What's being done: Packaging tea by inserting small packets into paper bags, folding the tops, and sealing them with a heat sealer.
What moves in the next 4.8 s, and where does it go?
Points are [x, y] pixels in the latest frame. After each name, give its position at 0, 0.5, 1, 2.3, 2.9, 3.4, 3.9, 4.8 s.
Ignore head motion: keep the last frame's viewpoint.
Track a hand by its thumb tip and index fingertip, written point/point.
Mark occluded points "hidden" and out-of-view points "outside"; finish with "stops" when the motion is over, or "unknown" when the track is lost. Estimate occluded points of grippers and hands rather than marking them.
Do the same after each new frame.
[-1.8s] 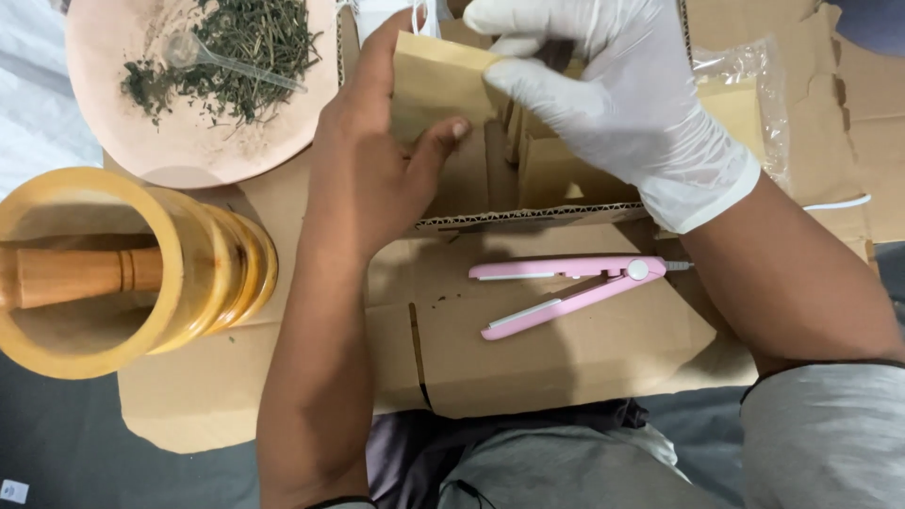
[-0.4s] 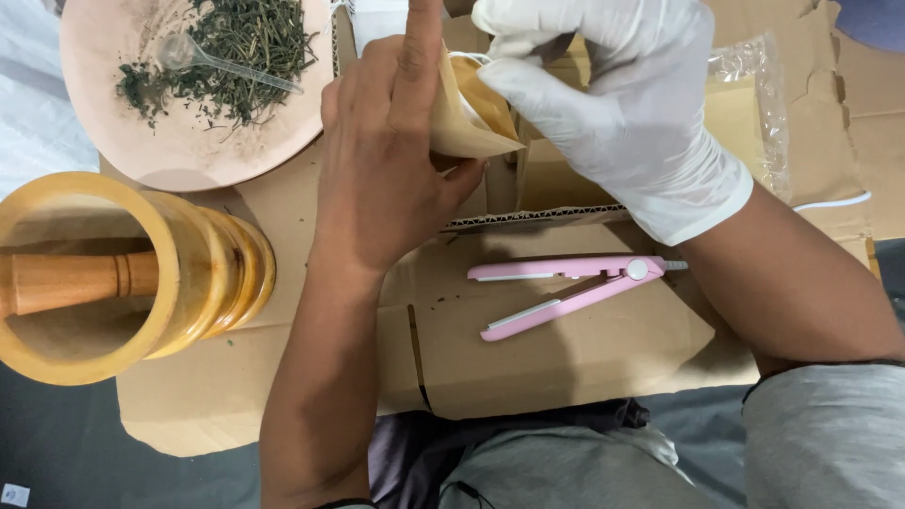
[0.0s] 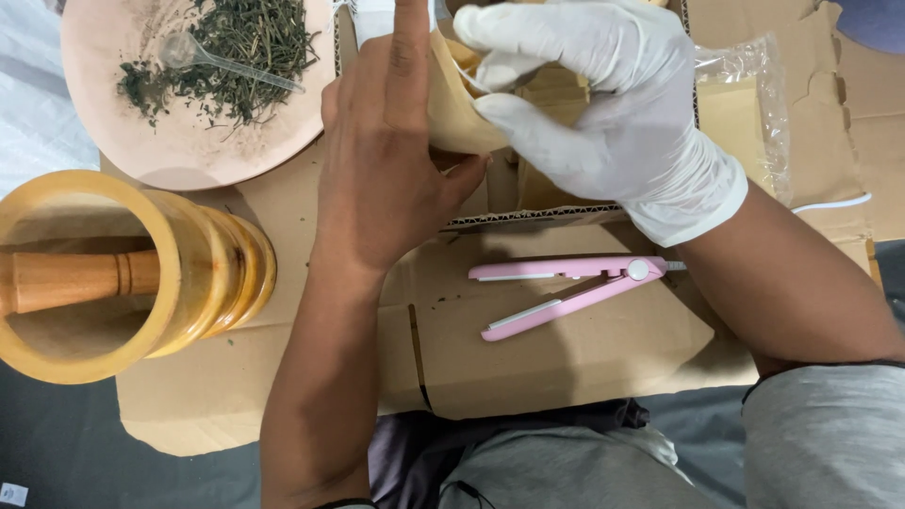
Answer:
left hand: [485, 153]/outside [483, 151]/outside [484, 136]/outside [520, 148]/outside [425, 76]/[413, 93] [404, 65]/[408, 80] [423, 87]/[360, 57] [415, 85]/[394, 33]
right hand: [483, 91]/[480, 26] [457, 131]/[440, 37] [465, 103]/[472, 19] [483, 90]/[472, 5] [483, 81]/[472, 8] [491, 43]/[495, 34] unknown

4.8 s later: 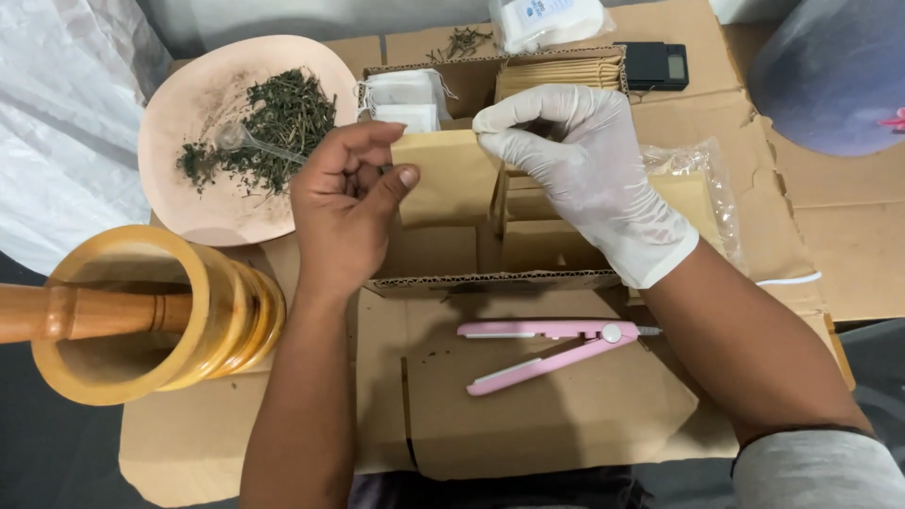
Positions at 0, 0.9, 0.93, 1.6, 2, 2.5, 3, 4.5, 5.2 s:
brown paper bag: [447, 178] [454, 173] [453, 175] [459, 182] [453, 184] [457, 187] [454, 191] [450, 206] [446, 202]
pink heat sealer: [549, 344] [549, 344] [549, 344] [549, 344] [549, 344] [549, 344] [549, 344] [609, 130] [528, 161]
left hand: [413, 172]/[397, 136] [415, 169]/[401, 186] [415, 170]/[402, 187] [417, 175]/[412, 186] [413, 175]/[408, 171] [409, 183]/[406, 154] [422, 174]/[423, 159] [417, 177]/[417, 189] [414, 173]/[417, 183]
right hand: [482, 137]/[484, 121] [551, 285]/[566, 279] [544, 313]/[585, 312] [531, 386]/[524, 311] [544, 401]/[516, 318] [510, 206]/[508, 163] [489, 163]/[492, 144] [597, 155]/[564, 120] [456, 192]/[492, 136]

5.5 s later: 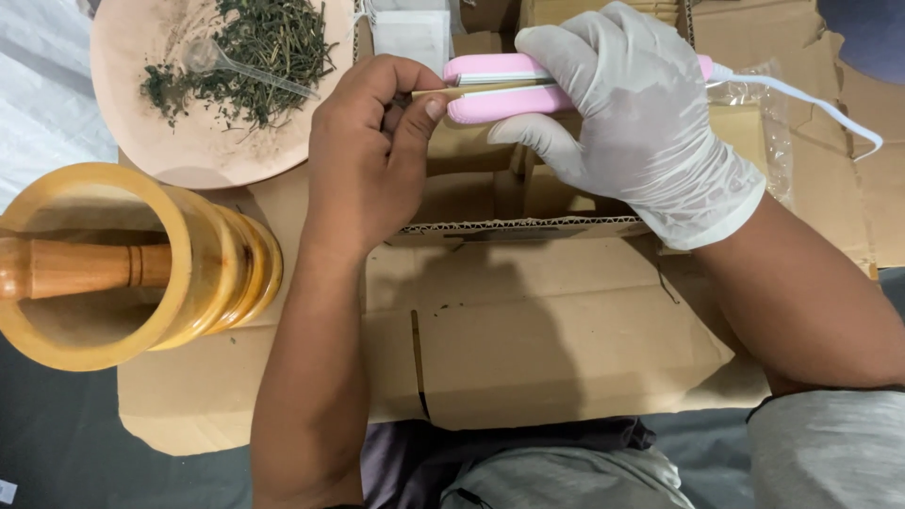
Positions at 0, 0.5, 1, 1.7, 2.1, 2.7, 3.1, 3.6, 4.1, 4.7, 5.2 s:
brown paper bag: [464, 133] [466, 128] [470, 126] [470, 143] [467, 130] [466, 125] [469, 117] [468, 120] [469, 119] [469, 120] [471, 98]
pink heat sealer: [571, 81] [578, 80] [583, 84] [573, 89] [563, 87] [572, 77] [578, 74] [580, 77] [580, 74] [578, 74] [589, 63]
left hand: [434, 94]/[438, 101] [441, 92]/[440, 93] [476, 117]/[450, 69] [474, 113]/[467, 85] [462, 103]/[454, 77] [466, 107]/[452, 77] [468, 123]/[443, 67] [465, 121]/[443, 73] [467, 118]/[445, 74] [463, 119]/[442, 74] [460, 110]/[445, 78]
right hand: [484, 121]/[533, 47] [484, 118]/[540, 56] [492, 114]/[545, 67] [492, 119]/[532, 68] [489, 111]/[530, 63] [492, 114]/[539, 59] [502, 102]/[544, 54] [503, 102]/[546, 60] [505, 98]/[555, 65] [505, 100]/[547, 58] [520, 81]/[556, 37]

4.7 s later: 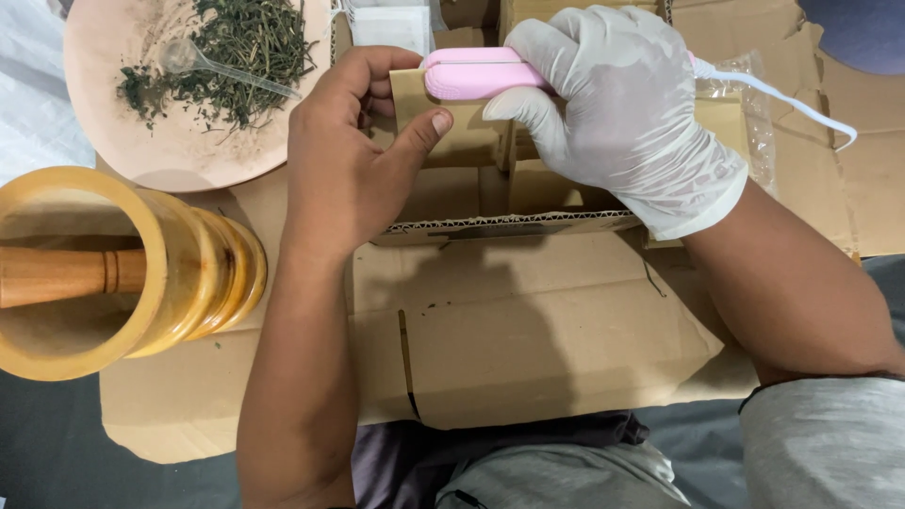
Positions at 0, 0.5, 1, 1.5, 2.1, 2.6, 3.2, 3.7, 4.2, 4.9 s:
brown paper bag: [448, 117] [449, 95] [449, 100] [448, 98] [450, 104] stops
left hand: [443, 117]/[419, 72] [439, 108]/[422, 75] [424, 103]/[421, 115] [432, 102]/[403, 128] [437, 118]/[433, 113] [452, 127]/[406, 125] [455, 127]/[405, 126] [449, 121]/[407, 130] [447, 122]/[424, 115] [447, 119]/[418, 121]
right hand: [484, 97]/[525, 54] [497, 77]/[533, 32] [499, 87]/[528, 33] [498, 86]/[526, 26] [495, 86]/[527, 34] [493, 75]/[533, 40] [487, 86]/[530, 39] stops

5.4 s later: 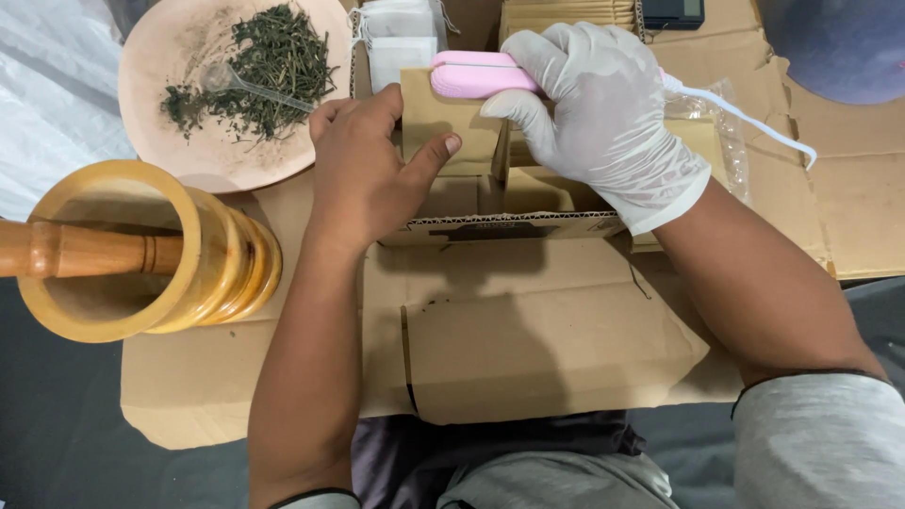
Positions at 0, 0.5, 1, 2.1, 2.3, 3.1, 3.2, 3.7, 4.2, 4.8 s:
brown paper bag: [451, 123] [450, 128] [449, 129] [456, 125] [455, 126] [457, 127] [457, 132] stops
pink heat sealer: [546, 79] [543, 78] [541, 80] [544, 73] [541, 74] [542, 66] [536, 71] [528, 83] [528, 89] [528, 94]
left hand: [453, 138]/[417, 135] [457, 146]/[408, 139] [452, 144]/[421, 85] [429, 118]/[406, 136] [428, 116]/[407, 133] [428, 121]/[402, 139] [434, 123]/[410, 143] [437, 122]/[438, 128] [446, 134]/[425, 152] [463, 132]/[454, 84]
right hand: [483, 99]/[519, 66] [481, 101]/[513, 72] [481, 107]/[513, 76] [493, 104]/[510, 61] [494, 106]/[503, 50] [494, 104]/[504, 10] [490, 114]/[500, 11] [477, 136]/[490, 31] [476, 137]/[481, 51] [474, 141]/[483, 57]

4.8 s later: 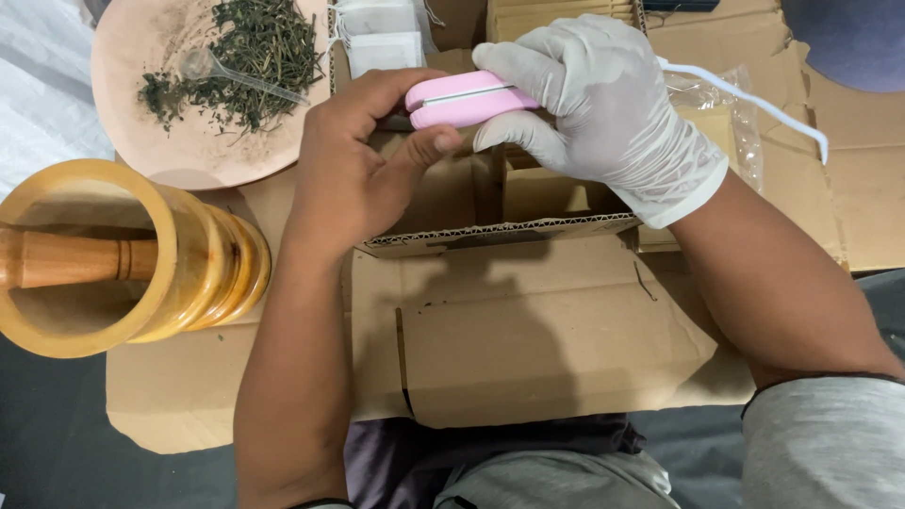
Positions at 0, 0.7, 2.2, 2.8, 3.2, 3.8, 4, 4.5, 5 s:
left hand: [459, 128]/[449, 74] [414, 93]/[420, 73] [435, 137]/[375, 75] [429, 126]/[359, 48] [437, 131]/[387, 54] [439, 121]/[414, 56] [435, 136]/[404, 45] [436, 132]/[357, 27] [439, 134]/[391, 49]
right hand: [471, 136]/[481, 43] [478, 109]/[550, 75] [478, 110]/[547, 74] [478, 103]/[542, 77] [476, 111]/[544, 76] [474, 111]/[546, 78] [473, 116]/[539, 75] [478, 105]/[531, 64] [476, 116]/[536, 74]

